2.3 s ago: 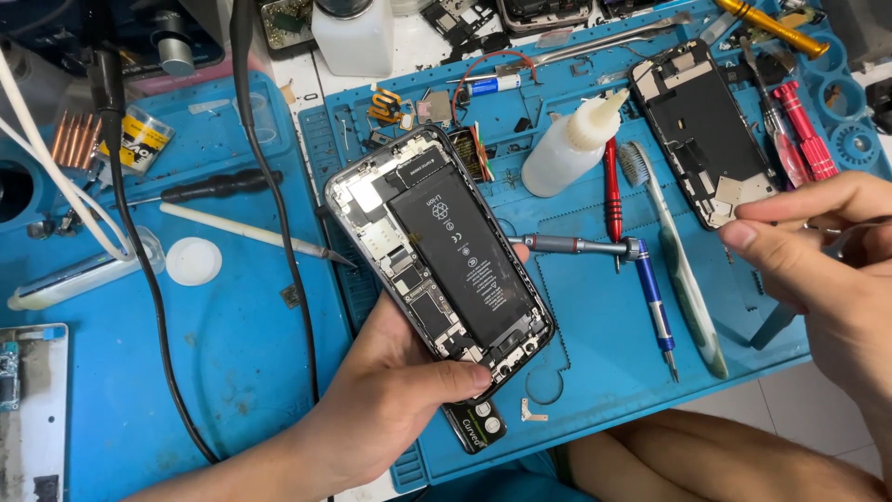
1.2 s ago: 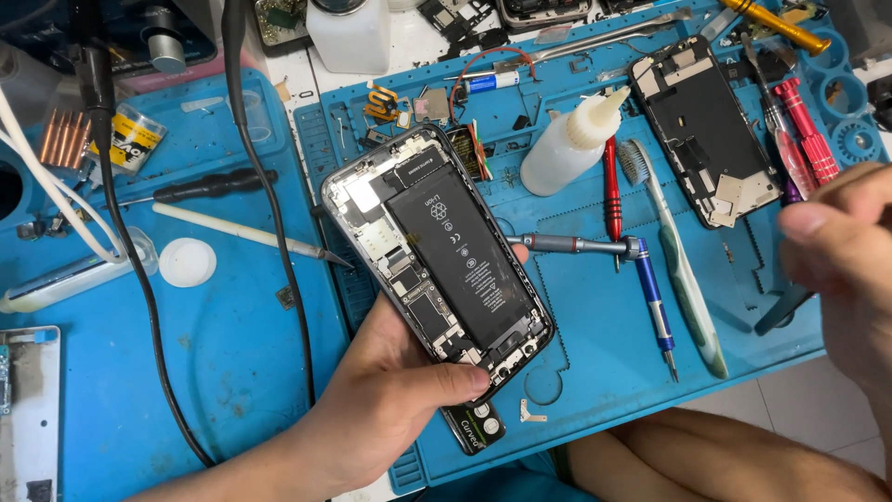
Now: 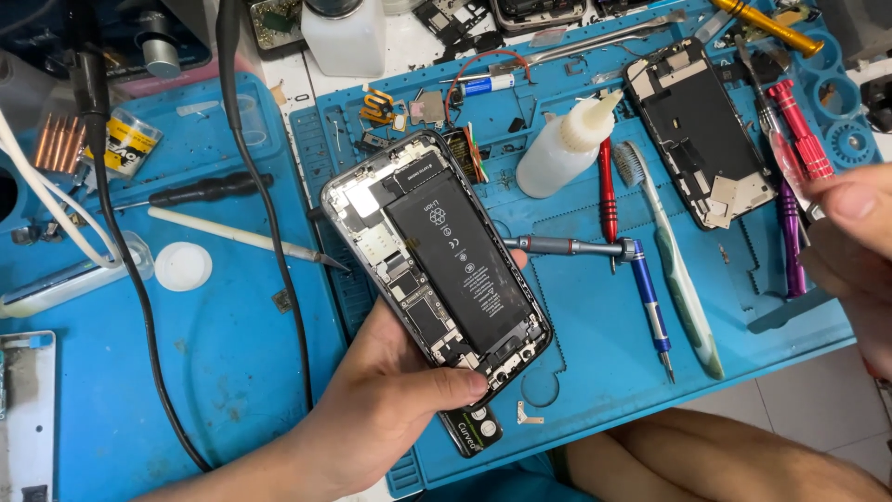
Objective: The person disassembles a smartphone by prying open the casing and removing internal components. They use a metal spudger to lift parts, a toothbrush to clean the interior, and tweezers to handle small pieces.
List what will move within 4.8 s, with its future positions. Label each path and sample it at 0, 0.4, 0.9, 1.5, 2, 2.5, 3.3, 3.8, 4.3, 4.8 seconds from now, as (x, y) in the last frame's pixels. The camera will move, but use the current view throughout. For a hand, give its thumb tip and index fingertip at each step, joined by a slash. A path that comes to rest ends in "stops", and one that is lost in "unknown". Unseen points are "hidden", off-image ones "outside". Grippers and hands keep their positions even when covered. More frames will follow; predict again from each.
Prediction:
curved metal tweezers: (806, 303) (810, 302) (802, 304) (821, 278) hidden hidden (610, 359) (576, 358) stops
left hand: (489, 375)/(475, 239) (488, 378)/(476, 242) (488, 379)/(475, 244) (489, 372)/(473, 250) (488, 373)/(470, 250) (488, 382)/(476, 247) (491, 375)/(500, 246) (489, 372)/(512, 263) stops
right hand: (839, 211)/(820, 184) (820, 241)/(835, 133) (841, 212)/(808, 211) (834, 242)/(814, 228) (790, 237)/(804, 210) (746, 251)/(771, 267) (653, 378)/(592, 342) (536, 423)/(602, 435) (636, 370)/(576, 346) (623, 360)/(576, 351)

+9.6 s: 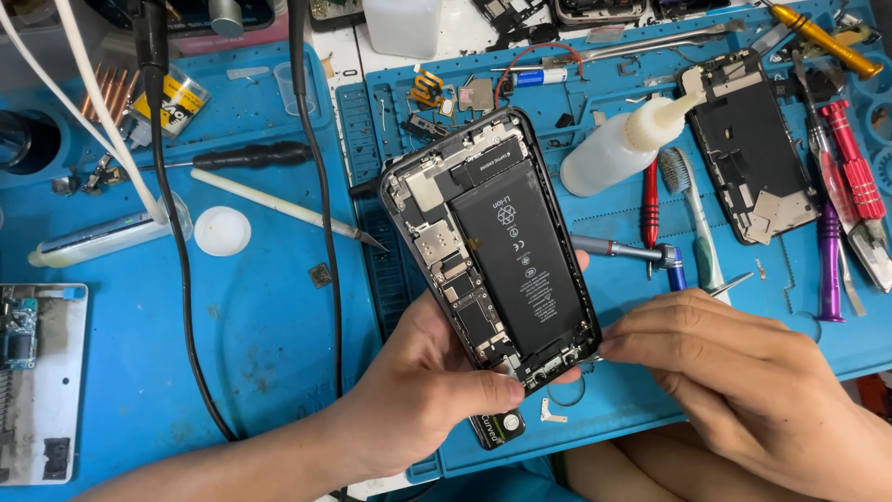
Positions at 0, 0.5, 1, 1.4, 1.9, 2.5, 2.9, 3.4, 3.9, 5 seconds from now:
curved metal tweezers: (602, 358) (607, 365) (625, 355) (620, 352) (618, 349) (605, 355) (655, 368) (654, 378) (665, 368) (587, 359)
left hand: (543, 378)/(570, 257) (534, 377)/(539, 257) (532, 375)/(536, 255) (532, 377)/(535, 261) (530, 378)/(532, 265) (531, 375)/(530, 262) (528, 376)/(529, 261) (533, 381)/(555, 273) (526, 378)/(528, 262) (528, 380)/(529, 264)
right hand: (659, 363)/(605, 351) (655, 364)/(607, 359) (657, 372)/(613, 343) (644, 369)/(598, 341) (632, 367)/(587, 336) (630, 375)/(581, 340) (620, 367)/(578, 354) (638, 379)/(593, 362) (675, 378)/(632, 349) (605, 376)/(565, 348)

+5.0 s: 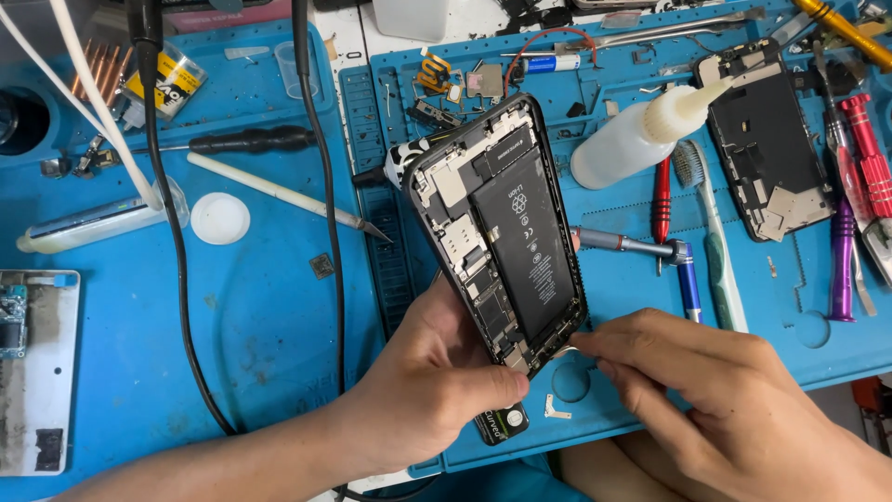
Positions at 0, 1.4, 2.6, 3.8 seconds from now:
curved metal tweezers: (596, 356) (649, 367) (626, 370) (646, 369)

